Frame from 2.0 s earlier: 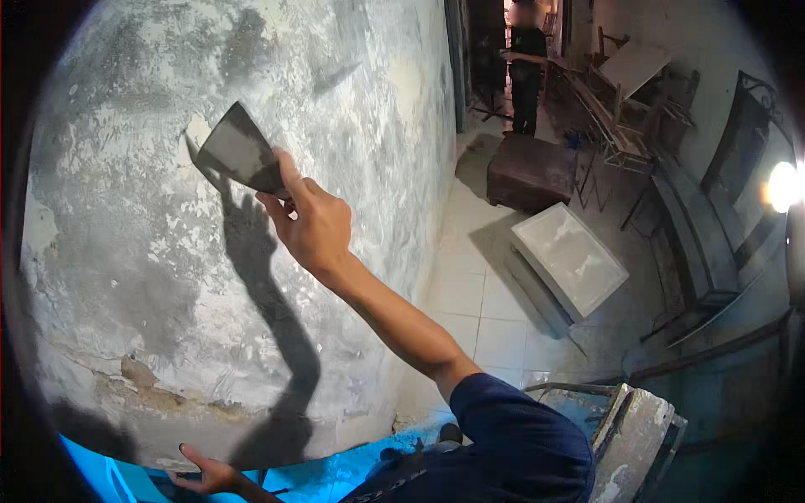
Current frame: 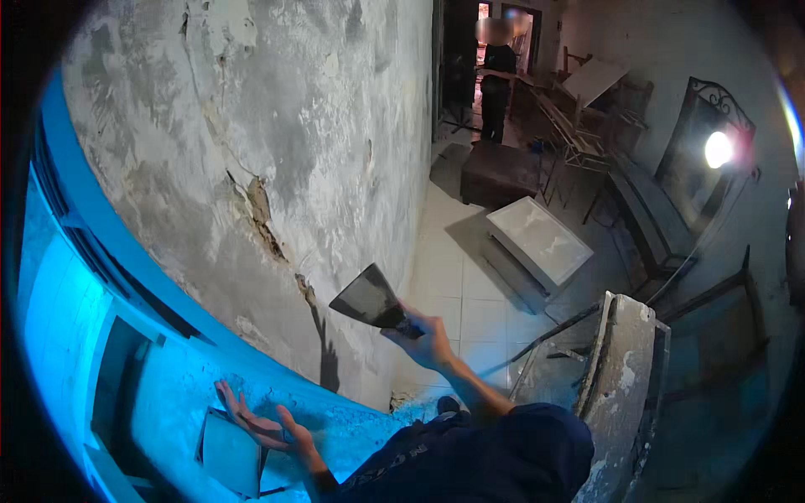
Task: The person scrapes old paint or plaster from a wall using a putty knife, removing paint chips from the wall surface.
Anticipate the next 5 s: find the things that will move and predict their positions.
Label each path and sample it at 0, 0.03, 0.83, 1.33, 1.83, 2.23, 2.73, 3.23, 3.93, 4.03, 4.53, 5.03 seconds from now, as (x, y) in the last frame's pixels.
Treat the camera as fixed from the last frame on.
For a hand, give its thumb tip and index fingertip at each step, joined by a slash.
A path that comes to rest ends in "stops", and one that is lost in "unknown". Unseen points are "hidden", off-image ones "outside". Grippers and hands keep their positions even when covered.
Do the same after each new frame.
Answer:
metal putty knife: (381, 308) (389, 303) (262, 463) (270, 464) (273, 462) (274, 462) (267, 459) (260, 446) (256, 449) (245, 453) (225, 441) (202, 500)
left hand: (272, 404)/(228, 397) (272, 406)/(228, 397) (229, 488)/(216, 477) (250, 489)/(247, 479) (251, 486)/(250, 484) (247, 485)/(248, 484) (247, 481)/(246, 473) (232, 475)/(237, 470) (234, 472)/(229, 464) (222, 470)/(220, 464) (190, 455)/(201, 455) outside/(190, 500)
right hand: (386, 334)/(395, 301) (393, 332)/(402, 298) (288, 479)/(275, 458) (300, 485)/(285, 456) (301, 478)/(281, 446) (303, 477)/(292, 454) (311, 473)/(302, 451) (312, 456)/(311, 438) (298, 448)/(291, 429) (283, 452)/(272, 433) (258, 441)/(248, 425) (226, 499)/(222, 484)

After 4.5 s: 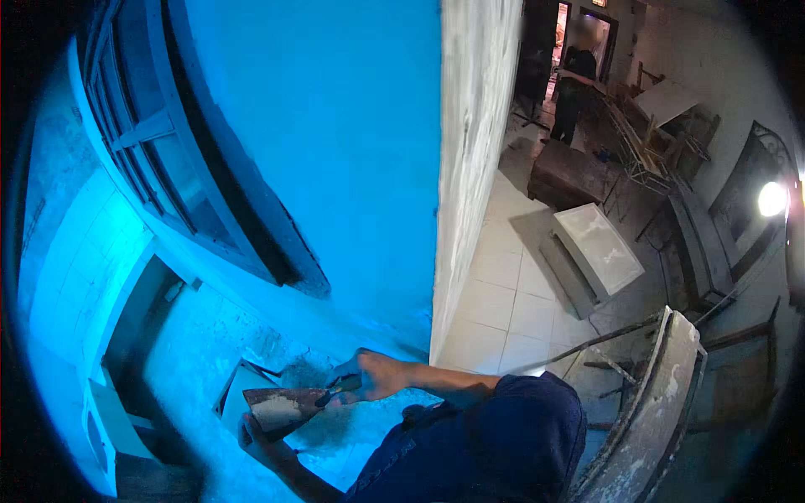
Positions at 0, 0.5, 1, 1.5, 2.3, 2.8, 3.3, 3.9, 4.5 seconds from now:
metal putty knife: (298, 405) (244, 467) outside outside (138, 446) (123, 409) (137, 364) (135, 277) (127, 246)
left hand: (243, 416)/(253, 417) (212, 473)/(219, 462) outside outside outside (126, 447)/(129, 447) (112, 389)/(116, 390) (105, 315)/(108, 316) (134, 246)/(136, 247)
right hand: (342, 406)/(330, 388) (277, 469)/(273, 450) outside outside (148, 446)/(149, 440) (130, 416)/(133, 411) (140, 381)/(144, 379) (135, 287)/(140, 285) (127, 236)/(127, 237)

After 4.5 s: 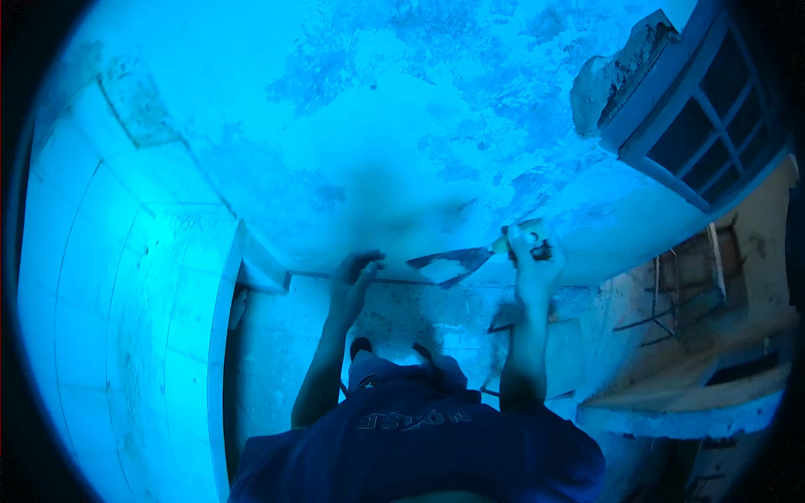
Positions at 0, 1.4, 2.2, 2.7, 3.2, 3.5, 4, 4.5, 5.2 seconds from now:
metal putty knife: (468, 260) (458, 93) (451, 68) (424, 68) (433, 67) (425, 72) (440, 71) (447, 80) (479, 94)
left hand: (371, 262)/(378, 261) (350, 96)/(329, 80) (367, 91)/(340, 67) stops
right hand: (514, 229)/(521, 231) (584, 78)/(526, 102) (527, 64)/(504, 84) (473, 69)/(470, 85) (494, 98)/(488, 110) (488, 85)/(482, 106) (519, 109)/(501, 119) (532, 114)/(509, 116) (568, 124)/(527, 121)

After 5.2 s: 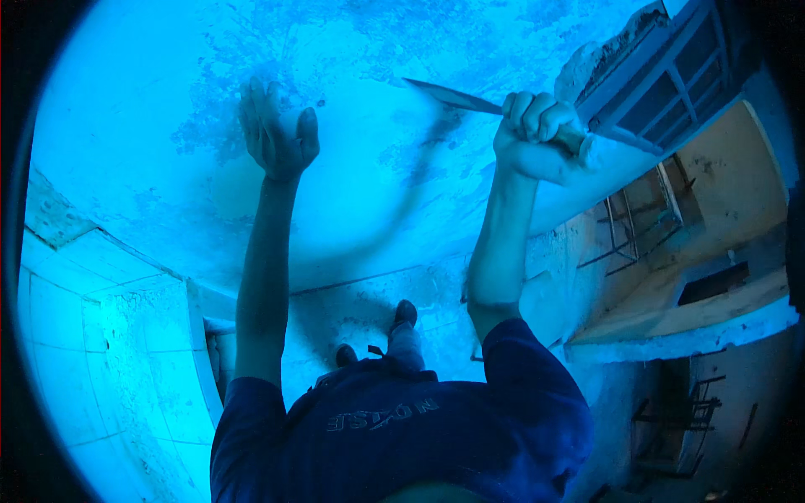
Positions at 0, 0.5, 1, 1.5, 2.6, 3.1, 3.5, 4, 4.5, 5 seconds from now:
metal putty knife: (478, 104) (492, 131) (460, 132) (466, 139) (425, 217) (447, 171) (444, 143) (466, 152) (460, 149) (457, 145)
left hand: (307, 107)/(273, 86) (312, 109)/(271, 88) (305, 108)/(261, 86) (305, 106)/(263, 85) (381, 203)/(378, 197) (352, 154)/(338, 145) (319, 98)/(261, 84) (316, 103)/(262, 87) (318, 98)/(252, 89) (276, 149)/(225, 139)
right hand: (595, 147)/(543, 139) (589, 175)/(556, 177) (548, 180)/(524, 181) (553, 185)/(527, 181) (494, 243)/(481, 242) (463, 182)/(462, 179) (464, 152)/(469, 149) (474, 155)/(484, 167) (466, 155)/(473, 163) (467, 158)/(472, 165)

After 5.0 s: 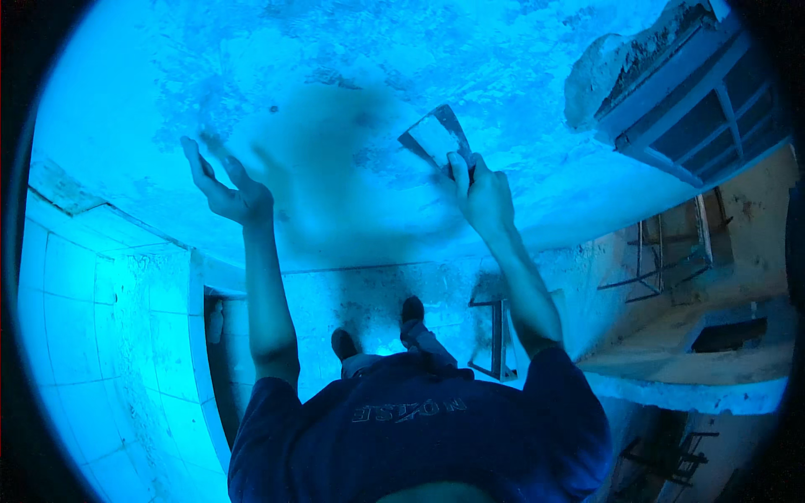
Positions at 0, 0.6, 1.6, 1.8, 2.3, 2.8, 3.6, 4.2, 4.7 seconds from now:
metal putty knife: (447, 148) (437, 170) (430, 169) (429, 167) (427, 165) (427, 175) (437, 165) (389, 206) (387, 196)
left hand: (228, 155)/(188, 145) (286, 124)/(222, 107) unknown
right hand: (454, 164)/(465, 172) (440, 175)/(427, 193) (432, 177)/(410, 198) (430, 175)/(408, 196) (428, 175)/(408, 196) (428, 180)/(411, 202) (442, 169)/(424, 193) (397, 210)/(374, 228) (392, 200)/(369, 217)

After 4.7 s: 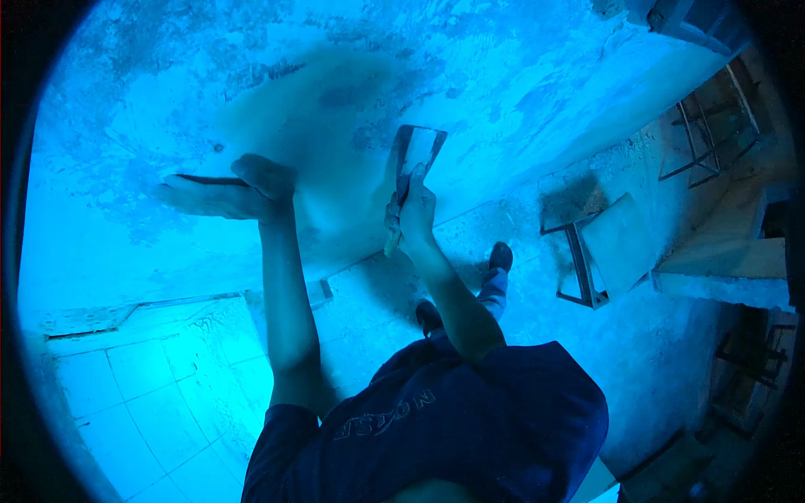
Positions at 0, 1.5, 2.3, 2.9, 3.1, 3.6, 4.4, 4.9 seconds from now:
metal putty knife: (413, 165) (409, 173) (416, 151) (421, 166) (449, 168) (462, 151) (473, 142) (480, 152)
left hand: (236, 152)/(169, 178) (237, 151)/(168, 177) (235, 152)/(171, 179) (237, 150)/(167, 178) (239, 147)/(167, 175) (232, 151)/(164, 183) (238, 147)/(166, 180) (363, 93)/(279, 76)
right hand: (420, 167)/(402, 196) (416, 168)/(400, 201) (420, 160)/(399, 192) (431, 162)/(421, 198) (455, 172)/(446, 200) (470, 154)/(471, 164) (477, 143)/(480, 143) (485, 150)/(479, 170)

